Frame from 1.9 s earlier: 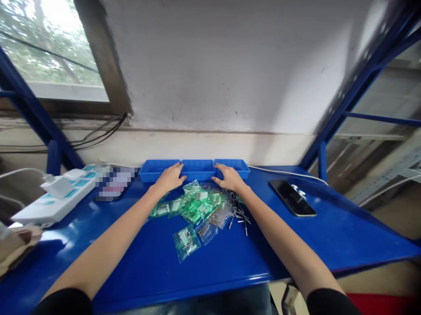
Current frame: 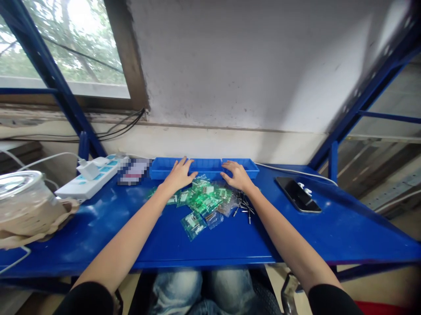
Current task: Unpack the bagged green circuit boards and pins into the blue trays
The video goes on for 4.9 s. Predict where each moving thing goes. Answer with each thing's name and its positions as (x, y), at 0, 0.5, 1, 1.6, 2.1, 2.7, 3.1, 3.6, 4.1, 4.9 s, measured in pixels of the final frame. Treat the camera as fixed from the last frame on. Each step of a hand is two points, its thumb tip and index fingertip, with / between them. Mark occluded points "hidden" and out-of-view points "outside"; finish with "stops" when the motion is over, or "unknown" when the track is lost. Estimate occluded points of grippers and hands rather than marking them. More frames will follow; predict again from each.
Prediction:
bagged green circuit board: hidden (172, 188) (197, 182) (195, 176) (201, 175) (172, 160) (170, 172) stops
bagged green circuit board: (151, 194) (151, 194) (151, 194) (151, 194) (151, 194) (151, 194) (159, 197) (200, 177) (206, 178) (205, 174)
left hand: (196, 170)/(193, 163) (172, 189)/(163, 192) (192, 183)/(195, 184) (193, 175)/(195, 177) (195, 182)/(199, 179) (171, 161)/(165, 157) (166, 193)/(158, 185) (201, 174)/(201, 170) (200, 183)/(200, 180) (203, 183)/(205, 179)
right hand: (222, 173)/(220, 167) (212, 173)/(211, 171) (203, 167)/(204, 173) (207, 183)/(200, 183) (204, 177)/(198, 176) (210, 180)/(201, 177) (206, 184)/(199, 185) (205, 173)/(203, 183) (209, 176)/(210, 165) (208, 175)/(203, 174)

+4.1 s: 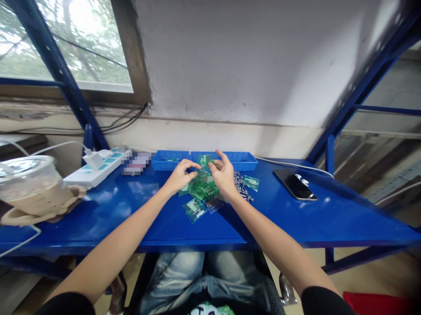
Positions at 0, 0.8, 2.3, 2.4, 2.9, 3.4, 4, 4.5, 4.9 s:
bagged green circuit board: (207, 164) (205, 160) (200, 163) (204, 164) (199, 166) (204, 162) (173, 150) (173, 160) hidden
bagged green circuit board: (168, 188) (168, 188) (168, 188) (168, 188) (168, 188) (168, 188) (168, 188) (168, 189) (180, 168)
left hand: (200, 170)/(201, 168) (203, 170)/(205, 167) (197, 165)/(196, 166) (200, 168)/(201, 169) (196, 162)/(198, 164) (206, 171)/(207, 169) (174, 154)/(175, 147) (175, 189)/(177, 183) (187, 164)/(185, 162)
right hand: (209, 163)/(210, 153) (208, 163)/(204, 162) (205, 163)/(202, 173) (208, 159)/(203, 171) (209, 172)/(195, 165) (208, 163)/(205, 164) (208, 167)/(203, 162) (218, 171)/(209, 169) (198, 171)/(196, 174)

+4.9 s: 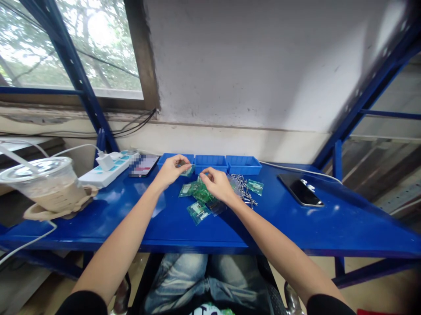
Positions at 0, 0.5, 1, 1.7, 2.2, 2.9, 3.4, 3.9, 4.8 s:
bagged green circuit board: (187, 170) (206, 166) (204, 167) (186, 151) (179, 162) hidden hidden hidden hidden
bagged green circuit board: (186, 190) (186, 190) (186, 190) (186, 190) (186, 188) (210, 168) (202, 168) (207, 167) (203, 168)
left hand: (192, 166)/(190, 165) (208, 175)/(207, 176) (203, 169)/(204, 168) (187, 150)/(186, 149) (187, 190)/(187, 184) (204, 176)/(208, 175) (197, 168)/(199, 167) (204, 171)/(207, 175) (205, 175)/(207, 172)
right hand: (203, 174)/(201, 177) (212, 167)/(207, 166) (212, 165)/(207, 171) (212, 170)/(202, 166) (206, 172)/(202, 173) (213, 165)/(216, 159) (209, 175)/(203, 175) (208, 167)/(204, 172) (209, 170)/(207, 173)

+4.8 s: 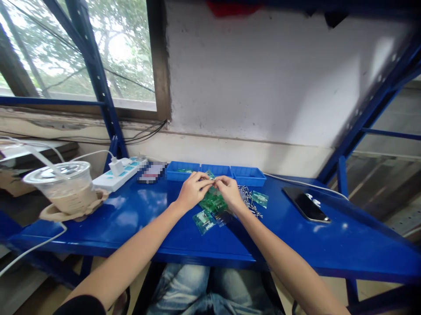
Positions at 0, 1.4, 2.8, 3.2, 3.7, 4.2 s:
bagged green circuit board: (211, 178) (202, 178) (204, 183) (181, 142) (185, 171) hidden
left hand: (212, 184)/(214, 182) (201, 181)/(198, 180) (203, 176)/(205, 180) (183, 149)/(184, 145) (203, 185)/(204, 187) (207, 186)/(205, 185)
right hand: (216, 180)/(213, 182) (213, 178)/(212, 188) (214, 185)/(205, 182) (216, 182)/(211, 181) (217, 182)/(214, 182) (211, 185)/(209, 186)

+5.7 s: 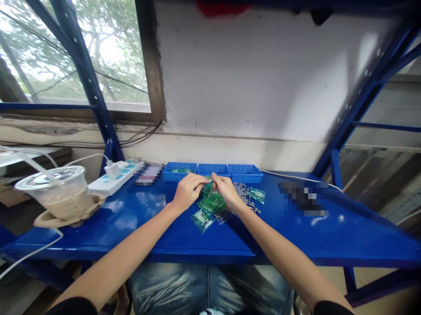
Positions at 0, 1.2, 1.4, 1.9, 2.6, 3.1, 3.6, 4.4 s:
bagged green circuit board: (209, 181) (208, 181) (208, 179) (201, 183) (185, 170) (183, 170) hidden hidden
bagged green circuit board: hidden hidden hidden hidden (207, 188) (207, 188) (204, 181) (202, 176)
left hand: (204, 183)/(208, 183) (202, 184)/(208, 184) (204, 186)/(212, 187) (200, 174)/(203, 183) (193, 174)/(190, 166) (206, 192)/(204, 185) (201, 183)/(201, 183) (199, 175)/(200, 174)
right hand: (213, 173)/(210, 185) (212, 173)/(213, 184) (210, 175)/(212, 183) (206, 185)/(203, 187) (236, 172)/(235, 173) (259, 182)/(259, 186) (209, 173)/(212, 185) (207, 181)/(204, 180)

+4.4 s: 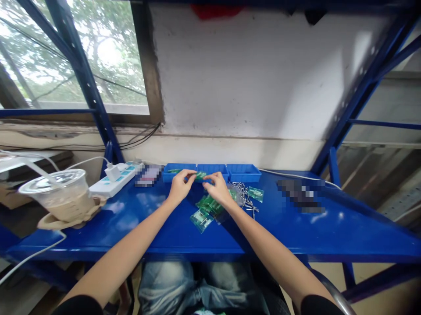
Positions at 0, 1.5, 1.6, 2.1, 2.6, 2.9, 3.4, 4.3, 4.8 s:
bagged green circuit board: (200, 176) (178, 150) (177, 157) (180, 171) hidden hidden hidden hidden hidden
bagged green circuit board: hidden hidden (210, 187) (209, 187) (213, 174) (204, 175) (212, 172) (183, 170) (183, 170)
left hand: (197, 175)/(198, 174) (179, 156)/(177, 152) (184, 161)/(181, 154) (206, 193)/(205, 186) (205, 181)/(210, 178) (202, 170)/(206, 177) (207, 181)/(212, 178) (182, 169)/(184, 164) (206, 180)/(206, 186)
right hand: (205, 181)/(202, 180) (219, 178)/(211, 171) (226, 176)/(218, 172) (218, 185)/(215, 185) (216, 172)/(213, 176) (211, 179)/(205, 176) (215, 172)/(211, 177) (215, 183)/(218, 180) (221, 184)/(216, 175)

